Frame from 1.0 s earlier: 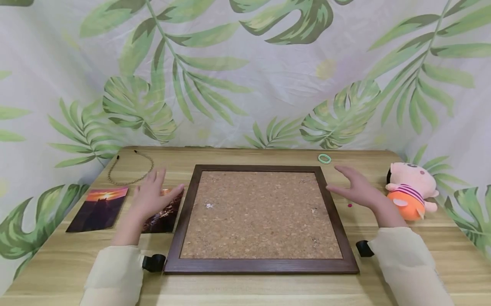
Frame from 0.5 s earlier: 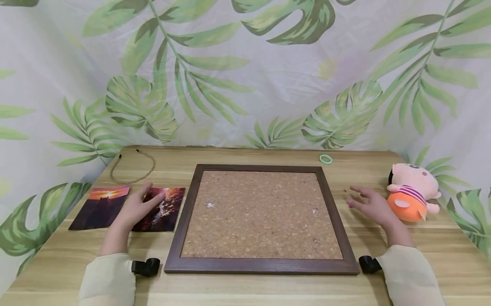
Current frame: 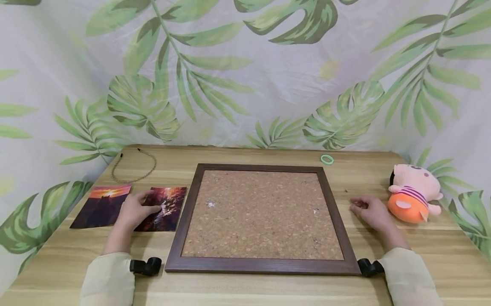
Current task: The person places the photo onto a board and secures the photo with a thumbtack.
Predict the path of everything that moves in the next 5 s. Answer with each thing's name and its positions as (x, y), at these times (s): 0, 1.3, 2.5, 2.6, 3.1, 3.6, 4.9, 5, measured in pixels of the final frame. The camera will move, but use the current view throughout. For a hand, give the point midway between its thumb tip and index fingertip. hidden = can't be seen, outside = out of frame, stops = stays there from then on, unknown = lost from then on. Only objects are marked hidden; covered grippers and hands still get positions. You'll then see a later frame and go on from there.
autumn forest stream photo: (162, 209) (162, 191) (233, 172) (242, 173) (282, 183) (302, 191) (306, 191) (306, 191)
small dark thumbtack: (346, 191) (346, 191) (346, 187) (344, 188) (344, 188) (343, 189) (321, 170) (318, 171)
left hand: (150, 198) (140, 182) (210, 166) (219, 166) (262, 174) (281, 182) (285, 184) (285, 184)
right hand: (339, 202) (342, 197) (335, 186) (334, 187) (333, 189) (332, 189) (311, 169) (307, 171)

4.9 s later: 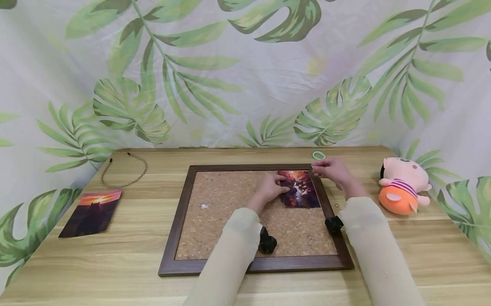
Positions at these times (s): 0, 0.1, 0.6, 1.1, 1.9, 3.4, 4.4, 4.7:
small dark thumbtack: (312, 167) (309, 168) (304, 176) (304, 176) (299, 171) (296, 173) stops
right hand: (302, 167) (299, 168) (295, 175) (294, 175) (289, 167) (285, 171) stops

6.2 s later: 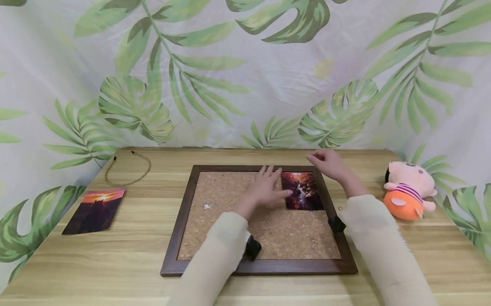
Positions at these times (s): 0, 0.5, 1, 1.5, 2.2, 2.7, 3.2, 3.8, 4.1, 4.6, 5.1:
sunset mountain photo: (95, 211) (95, 211) (95, 211) (98, 209) (99, 210) (110, 211) (122, 196) (181, 180) (199, 182) (214, 189) (215, 190)
pink thumbtack: (341, 208) (341, 208) (341, 208) (340, 208) (340, 207) (343, 208) (349, 199) (320, 178) (307, 169) (280, 175) (270, 180)
left hand: (276, 179) (216, 168) (116, 176) (83, 195) (85, 203) (90, 208) (102, 190) (162, 173) (178, 174) (191, 181) (193, 183)
right hand: (298, 157) (321, 164) (334, 190) (329, 207) (329, 208) (331, 206) (337, 197) (310, 179) (295, 167) (271, 170) (260, 179)

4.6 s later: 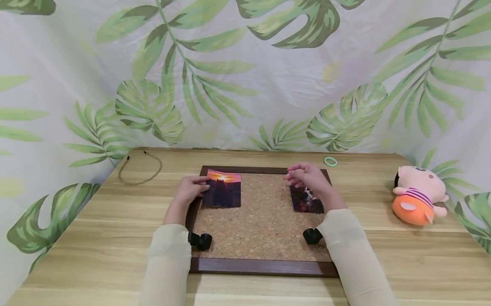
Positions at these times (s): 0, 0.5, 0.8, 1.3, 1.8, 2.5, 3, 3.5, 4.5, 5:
pink thumbtack: (288, 177) (278, 182) (276, 181) (254, 180) (244, 190) (257, 212) (257, 212) (257, 212) (255, 205) (248, 192)
left hand: (201, 181) (202, 182) (203, 183) (203, 183) (203, 183) (205, 184) (212, 185) unknown
right hand: (279, 172) (268, 180) (266, 180) (244, 180) (235, 191) (233, 192) (233, 192) (241, 193) (244, 204) (237, 191)

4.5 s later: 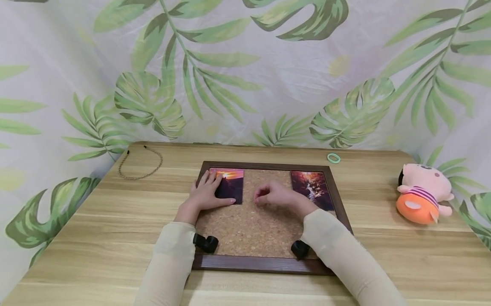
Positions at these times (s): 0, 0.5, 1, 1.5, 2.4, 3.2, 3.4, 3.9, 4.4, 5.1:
pink thumbtack: (256, 202) (249, 188) (246, 180) (239, 170) (226, 169) stops
right hand: (246, 202) (238, 188) (236, 180) (230, 168) (216, 168) stops

